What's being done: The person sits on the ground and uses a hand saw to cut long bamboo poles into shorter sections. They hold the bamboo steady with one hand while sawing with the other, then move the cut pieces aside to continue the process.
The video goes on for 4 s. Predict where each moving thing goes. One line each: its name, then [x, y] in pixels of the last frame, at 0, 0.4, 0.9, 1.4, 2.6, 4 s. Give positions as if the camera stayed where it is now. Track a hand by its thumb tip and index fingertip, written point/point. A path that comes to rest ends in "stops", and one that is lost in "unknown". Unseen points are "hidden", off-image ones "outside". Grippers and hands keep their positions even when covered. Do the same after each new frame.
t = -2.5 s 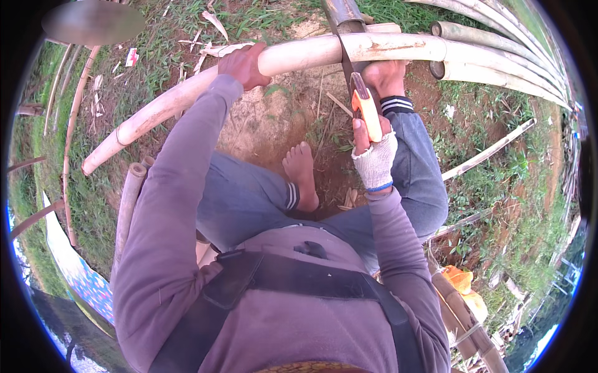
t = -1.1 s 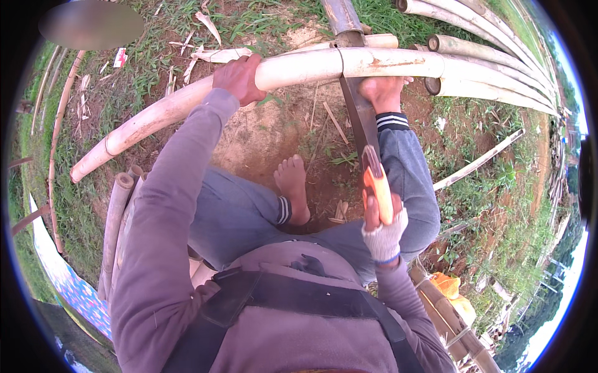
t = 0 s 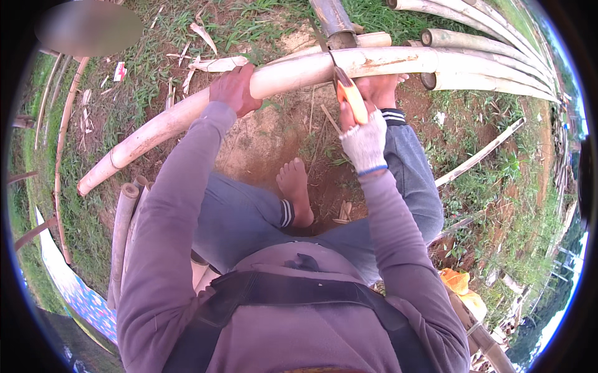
hand saw with orange handle: [344, 82] [358, 138] [359, 170] [343, 79] [337, 123] [405, 164]
short bamboo section: [182, 114] [180, 117] [170, 119] [171, 121] [212, 106] [171, 109]
long bamboo pole: [435, 61] [425, 60] [427, 59] [414, 56] [376, 53] [408, 48]
left hand: [258, 101]/[251, 72] [254, 103]/[247, 70] [260, 103]/[248, 68] [257, 102]/[248, 67] [253, 98]/[253, 67] [252, 86]/[257, 48]
right hand: [341, 106]/[350, 108] [357, 165]/[363, 165] [358, 213]/[376, 192] [341, 105]/[350, 88] [337, 168]/[349, 149] [407, 240]/[426, 200]

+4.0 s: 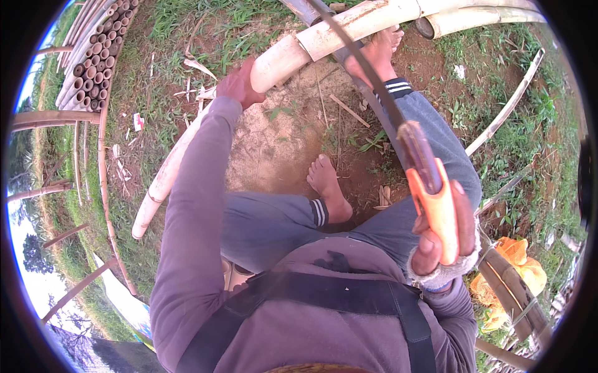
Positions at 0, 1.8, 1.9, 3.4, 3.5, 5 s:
hand saw with orange handle: [411, 145] [297, 56] [296, 50] hidden hidden hidden
short bamboo section: [192, 140] [186, 134] [184, 135] [170, 260] [165, 313] [185, 317]
long bamboo pole: [402, 9] outside stops
left hand: [260, 98]/[253, 61] [258, 97]/[254, 76] [258, 95]/[255, 74] [197, 227]/[148, 241] [174, 233]/[147, 250] [202, 230]/[185, 226]
right hand: [424, 236]/[447, 182] [314, 94]/[320, 71] [310, 84]/[316, 62] [347, 177]/[327, 93] [350, 178]/[335, 98] [224, 203]/[212, 185]

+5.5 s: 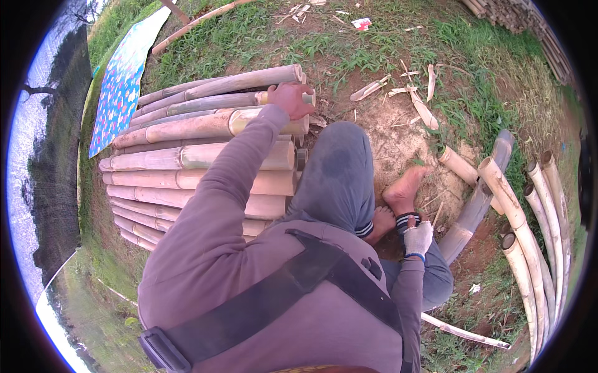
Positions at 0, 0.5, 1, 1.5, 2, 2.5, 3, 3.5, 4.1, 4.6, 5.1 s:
long bamboo pole: [526, 242] [526, 242] [526, 242] [526, 242] [531, 252] [520, 259] [520, 245] [490, 202] [479, 158] [464, 163] [440, 130]
thin bamboo measuring strip: [462, 333] [462, 333] [462, 333] [462, 333] [462, 333] [462, 333] [462, 333] [462, 333] [462, 333] [462, 333] [474, 327]
left hand: [308, 108]/[307, 93] [288, 113]/[279, 100] [351, 146]/[348, 126] [410, 166]/[428, 151] [474, 178]/[491, 162] [469, 189]/[479, 175] [399, 102]/[424, 85] [452, 177]/[485, 162] [356, 72]/[387, 47] [383, 98]/[402, 78] [391, 149]/[385, 147]
right hand: [412, 217]/[420, 213] [407, 217]/[416, 214] [399, 216]/[404, 217] [419, 227]/[424, 225] [425, 224]/[424, 228] [450, 225]/[445, 224] [522, 253]/[522, 219] [431, 149]/[418, 134] [486, 152]/[475, 145] [455, 165]/[447, 164] [442, 302]/[437, 301]

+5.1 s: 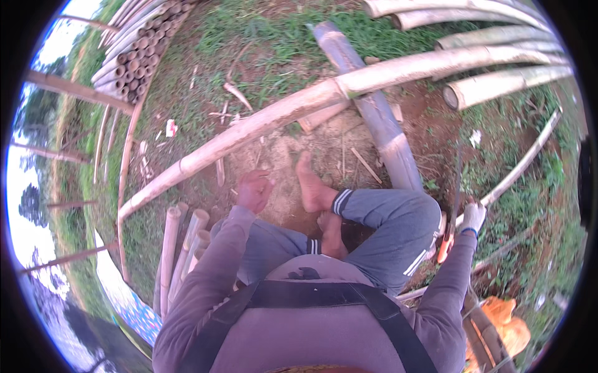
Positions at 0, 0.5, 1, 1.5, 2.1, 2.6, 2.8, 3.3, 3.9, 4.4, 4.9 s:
thin bamboo measuring strip: [519, 168] [524, 174] [525, 190] [511, 170] [571, 166] [309, 10] [212, 141] [161, 199] [153, 201] [151, 195] [157, 179]
left hand: [270, 185]/[267, 187] [299, 216]/[295, 204] [291, 220]/[289, 207] [289, 220]/[287, 207] [299, 214]/[299, 206] [329, 135]/[320, 120] [260, 136]/[266, 141] [179, 175]/[183, 177] [165, 182]/[169, 181] [164, 181]/[168, 180] [168, 178]/[172, 178]
right hand: [465, 197]/[461, 199] [466, 211]/[465, 218] [467, 225]/[467, 224] [468, 209]/[469, 207] [516, 201]/[523, 200] [445, 165]/[451, 147] [375, 176]/[367, 153] [277, 175]/[270, 156] [234, 175]/[229, 161] [227, 164]/[218, 150] [227, 161]/[225, 150]

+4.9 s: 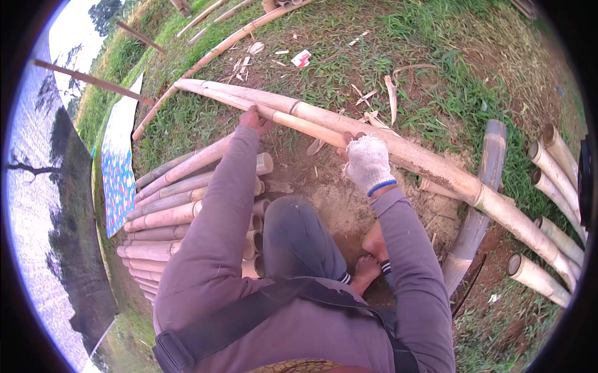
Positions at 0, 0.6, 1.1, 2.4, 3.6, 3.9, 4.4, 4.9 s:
hand saw with orange handle: [470, 284] [470, 284] hidden [467, 318] [475, 237] [481, 222] [476, 229] [475, 228]
long bamboo pole: [425, 163] [425, 163] [425, 163] [474, 184] [481, 193] [485, 195] [485, 197] [456, 179]
thin bamboo measuring strip: [262, 110] [296, 114] [343, 125] [356, 121] [361, 126] [365, 128] [362, 131] [309, 146]
left hand: [252, 105]/[255, 107] [284, 105]/[288, 105] [338, 126]/[339, 130] [441, 168]/[445, 151] [447, 174]/[449, 161] [449, 175]/[452, 162] [441, 181]/[447, 171] [401, 177]/[416, 156]
right hand: [341, 153]/[347, 141] [396, 162]/[404, 156] [444, 179]/[452, 165] [441, 340]/[437, 345] [444, 262]/[453, 263] [453, 244]/[462, 246] [451, 252]/[459, 253] [454, 252]/[473, 246]

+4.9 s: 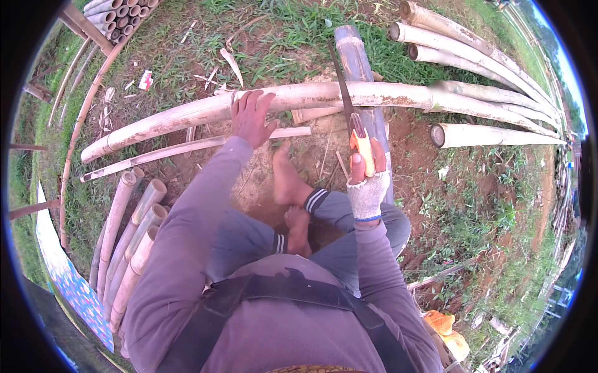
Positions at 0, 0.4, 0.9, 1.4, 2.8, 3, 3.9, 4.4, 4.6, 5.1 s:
hand saw with orange handle: [353, 119] [351, 148] [348, 118] [348, 100] [337, 94] [333, 94] [294, 107] stops
long bamboo pole: [327, 94] [328, 95] [330, 93] [331, 94] [302, 92] [300, 93] [301, 92] [301, 92] [304, 92] [311, 90]
left hand: [272, 122]/[273, 96] [258, 118]/[261, 87] [260, 115]/[259, 92] [259, 115]/[260, 89] [268, 116]/[267, 94] [269, 116]/[267, 93] stops
right hand: [356, 155]/[373, 139] [356, 190]/[372, 174] [358, 159]/[371, 146] [356, 131]/[364, 120] [357, 108]/[360, 107] [353, 112]/[364, 103] [215, 251]/[207, 229] [220, 224]/[218, 218] [234, 197]/[234, 191] [283, 133]/[287, 131]

